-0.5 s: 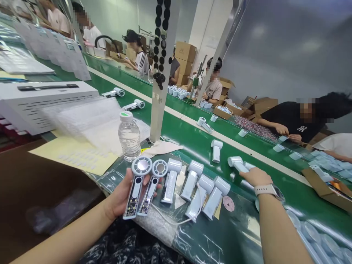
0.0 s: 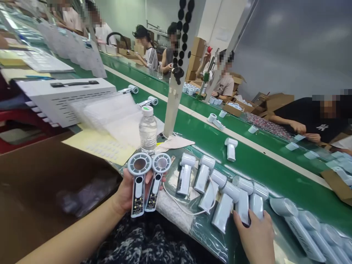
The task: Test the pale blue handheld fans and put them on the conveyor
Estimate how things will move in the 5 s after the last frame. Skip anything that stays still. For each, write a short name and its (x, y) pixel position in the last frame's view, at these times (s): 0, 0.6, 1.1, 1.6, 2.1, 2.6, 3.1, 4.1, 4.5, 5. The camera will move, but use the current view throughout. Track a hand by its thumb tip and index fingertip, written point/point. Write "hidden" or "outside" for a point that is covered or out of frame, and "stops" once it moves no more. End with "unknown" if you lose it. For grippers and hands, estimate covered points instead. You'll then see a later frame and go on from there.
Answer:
pale blue handheld fan: (139, 182) (105, 201) (74, 215) (93, 216) (97, 218) (109, 212) (119, 214) (112, 213) (115, 213) (119, 210)
pale blue handheld fan: (157, 180) (133, 189) (114, 195) (135, 192) (137, 193) (142, 189) (152, 186) (146, 196) (150, 200) (151, 196)
pale blue handheld fan: (257, 199) (249, 195) stops
pale blue handheld fan: (243, 198) (235, 193) stops
small flat metal tool: (172, 159) (165, 162) (160, 163) (151, 190) (156, 189) (162, 186) (166, 195) (173, 206) (177, 210) (166, 197)
left hand: (125, 169)/(146, 183) (77, 203)/(121, 205) (36, 209)/(100, 211) (45, 222)/(120, 216) (41, 231)/(125, 222) (59, 243)/(131, 218) (92, 237)/(137, 224) (71, 216)/(128, 222) (84, 202)/(130, 218) (92, 196)/(134, 211)
right hand: (236, 209)/(245, 211) (165, 165)/(166, 165) (161, 164)/(160, 165) (151, 189)/(148, 198) (155, 192)/(152, 204) (158, 191)/(156, 200) (163, 199)/(161, 211) (158, 201)/(156, 215) (157, 202)/(155, 216) (154, 204)/(152, 215)

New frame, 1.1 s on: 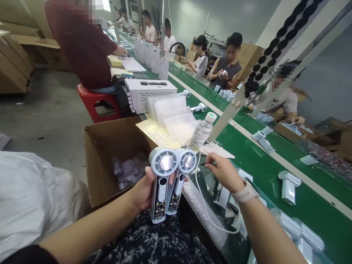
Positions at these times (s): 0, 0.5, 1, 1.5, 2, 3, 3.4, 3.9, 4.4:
pale blue handheld fan: (162, 182) (184, 190) (187, 193) (190, 192) (195, 197) (190, 193) (189, 194) (191, 193) (168, 175)
pale blue handheld fan: (181, 178) (204, 184) (207, 186) (209, 184) (216, 185) (209, 191) (209, 196) (209, 193) (184, 171)
small flat metal tool: (206, 164) (211, 187) (211, 189) (211, 187) (210, 197) (211, 211) (212, 215) (201, 197) (202, 155)
left hand: (148, 168)/(173, 186) (167, 181)/(194, 199) (169, 187)/(197, 205) (174, 200)/(198, 204) (189, 206)/(200, 212) (175, 184)/(194, 206) (177, 176)/(194, 204) (179, 173)/(197, 200) (157, 168)/(177, 179)
right hand: (206, 166)/(204, 166) (215, 188)/(210, 194) (217, 192)/(214, 201) (219, 192)/(214, 199) (219, 200)/(215, 210) (217, 200)/(213, 212) (215, 201)/(212, 213) (212, 201)/(208, 210) (206, 158)/(204, 154)

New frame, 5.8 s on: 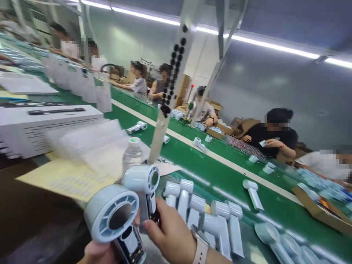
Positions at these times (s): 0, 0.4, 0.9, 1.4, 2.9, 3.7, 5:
pale blue handheld fan: hidden hidden hidden (149, 209) (129, 231) (167, 221) (167, 233)
pale blue handheld fan: (144, 189) (235, 162) (222, 153) stops
pale blue handheld fan: (253, 194) (253, 194) (253, 194) (240, 179) (158, 200) (198, 208) (198, 236)
white charging cable: outside outside outside outside outside (149, 215) (149, 215)
right hand: (139, 226)/(141, 215) (228, 167)/(230, 168) (235, 162)/(237, 160) (243, 182)/(243, 180) outside (187, 254)/(190, 225) (197, 257)/(191, 247)

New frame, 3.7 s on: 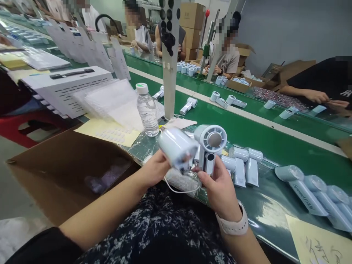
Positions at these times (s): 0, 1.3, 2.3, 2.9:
pale blue handheld fan: (177, 150) (179, 157) (180, 158) (182, 169)
pale blue handheld fan: (210, 150) (210, 169) (211, 171) (211, 182)
left hand: (180, 158)/(186, 151) (184, 168)/(186, 156) (187, 168)/(186, 161) (178, 169)/(183, 158)
right hand: (196, 170)/(200, 155) (206, 173)/(202, 169) (210, 174)/(204, 172) (218, 171)/(204, 167)

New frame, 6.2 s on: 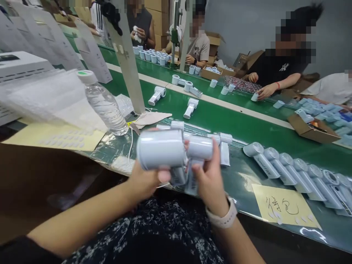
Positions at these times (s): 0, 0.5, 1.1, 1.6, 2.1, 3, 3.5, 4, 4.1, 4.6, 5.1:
pale blue handheld fan: (163, 154) (245, 141) (235, 141) (232, 143) (228, 137) hidden hidden (232, 152) stops
pale blue handheld fan: (197, 161) (257, 147) (245, 143) (247, 146) (245, 145) hidden hidden (243, 156) stops
pale blue handheld fan: (191, 108) (191, 108) (191, 108) (191, 108) (191, 108) hidden hidden (150, 146) (146, 144) (149, 140) (143, 137)
pale blue handheld fan: (157, 95) (157, 95) (157, 95) (157, 95) (157, 95) hidden hidden (85, 150) (75, 152) (14, 153) (9, 153)
white charging cable: (131, 147) (131, 147) (131, 147) (131, 147) (131, 147) (131, 147) (131, 147) (144, 195) (148, 195) (135, 210) (136, 212)
left hand: (165, 172)/(181, 144) (180, 161)/(183, 152) (172, 154)/(175, 145) (148, 154)/(151, 148) (154, 156)/(158, 145) (165, 167)/(159, 159) (155, 159)/(166, 147) (116, 145)/(131, 152) (112, 146)/(127, 154) (82, 143)/(128, 146) (76, 143)/(125, 149)
right hand: (196, 163)/(213, 136) (242, 147)/(266, 137) (235, 148)/(244, 141) (239, 154)/(250, 150) (233, 140)/(242, 135) unknown

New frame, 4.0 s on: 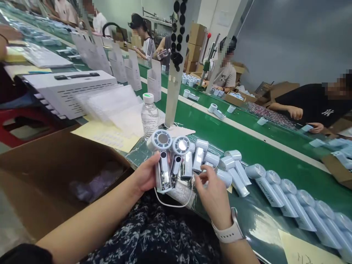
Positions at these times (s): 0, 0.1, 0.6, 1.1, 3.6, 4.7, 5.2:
pale blue handheld fan: (178, 158) (176, 156) (180, 153) (176, 149) (211, 170) (204, 183) (203, 179)
pale blue handheld fan: (162, 158) (160, 160) (151, 158) (149, 157) (161, 175) (177, 167) (183, 170)
white charging cable: (173, 205) (173, 206) (165, 218) (167, 221) (148, 162) hidden hidden
left hand: (160, 153)/(168, 162) (159, 154)/(165, 163) (146, 148)/(170, 156) (143, 148)/(167, 158) (176, 192)/(182, 179) (177, 177)/(183, 167) (180, 177)/(184, 171)
right hand: (196, 176)/(196, 170) (195, 177)/(195, 170) (193, 183)/(188, 182) (175, 196)/(172, 198) (180, 194)/(184, 172) (202, 187)/(197, 182) (204, 182)/(198, 179)

